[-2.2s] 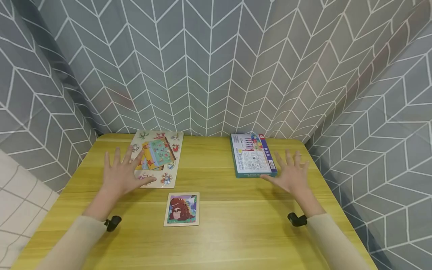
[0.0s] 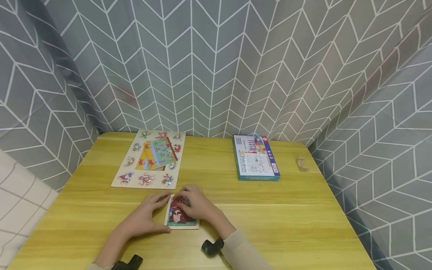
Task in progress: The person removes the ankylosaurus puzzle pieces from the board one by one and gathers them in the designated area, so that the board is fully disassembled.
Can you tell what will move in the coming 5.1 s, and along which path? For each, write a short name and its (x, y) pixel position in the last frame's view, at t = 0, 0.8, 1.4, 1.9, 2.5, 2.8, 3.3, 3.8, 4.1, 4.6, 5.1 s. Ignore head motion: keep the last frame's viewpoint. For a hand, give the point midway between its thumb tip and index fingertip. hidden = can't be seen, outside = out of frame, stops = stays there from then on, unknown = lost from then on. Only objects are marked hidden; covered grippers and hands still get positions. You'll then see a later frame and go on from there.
purple and brown corner puzzle piece: (175, 202) (175, 202) (176, 202) (177, 202) (177, 202) (177, 203) (177, 202) (195, 196) (209, 196) stops
right hand: (172, 203) (173, 204) (172, 203) (175, 203) (174, 203) (171, 204) (171, 203) (193, 195) (207, 196) stops

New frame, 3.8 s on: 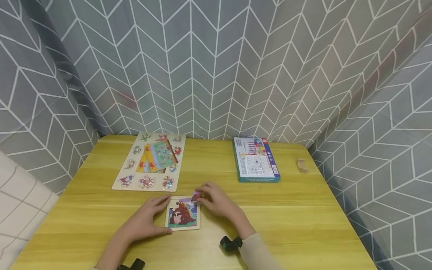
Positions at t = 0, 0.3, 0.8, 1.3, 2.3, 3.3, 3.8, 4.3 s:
purple and brown corner puzzle piece: (196, 197) (210, 197) (209, 197) (209, 197) hidden (211, 198) stops
right hand: (193, 197) (207, 198) (207, 199) (208, 198) (187, 199) (175, 208) (177, 205) (180, 204)

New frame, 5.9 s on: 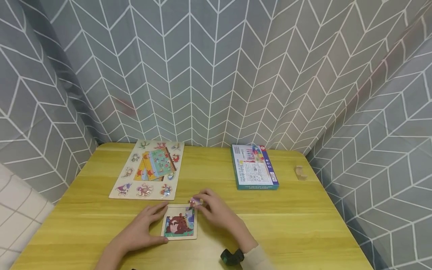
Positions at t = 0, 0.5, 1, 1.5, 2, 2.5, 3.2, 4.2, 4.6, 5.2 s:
purple and brown edge puzzle piece: (195, 202) (224, 204) stops
right hand: (192, 203) (222, 206) (222, 206) (222, 204) (222, 203) (217, 200) (183, 217) (184, 215) (187, 212) (188, 210)

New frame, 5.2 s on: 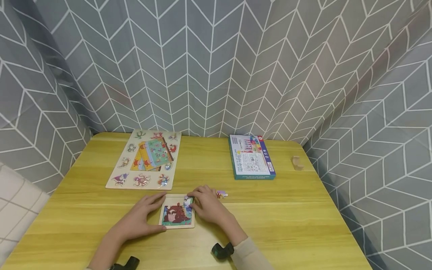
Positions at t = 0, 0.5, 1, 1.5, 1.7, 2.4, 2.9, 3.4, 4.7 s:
white and teal corner puzzle piece: (188, 201) (196, 196) (230, 190) (235, 195) stops
right hand: (186, 201) (194, 196) (229, 190) (234, 195) (233, 195) (234, 195) (222, 188) (171, 204) (169, 213)

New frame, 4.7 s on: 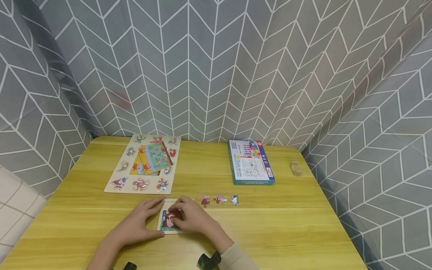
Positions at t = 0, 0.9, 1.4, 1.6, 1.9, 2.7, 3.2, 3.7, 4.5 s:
dinosaur face puzzle piece: (169, 216) (170, 216) (178, 209) (199, 204) (208, 210) stops
right hand: (168, 217) (166, 217) (176, 210) (195, 207) (206, 212) (204, 216) (204, 215) (199, 211) (174, 220)

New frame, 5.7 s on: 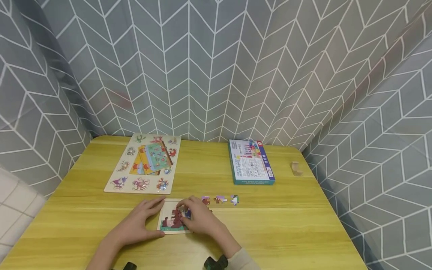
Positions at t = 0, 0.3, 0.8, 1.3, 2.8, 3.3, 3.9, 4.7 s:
dark brown center puzzle piece: (178, 214) (179, 213) (178, 213) (178, 213) (220, 214) (221, 213) hidden hidden
right hand: (176, 215) (177, 213) (174, 215) (174, 215) (219, 213) (220, 213) (205, 216) (187, 216)

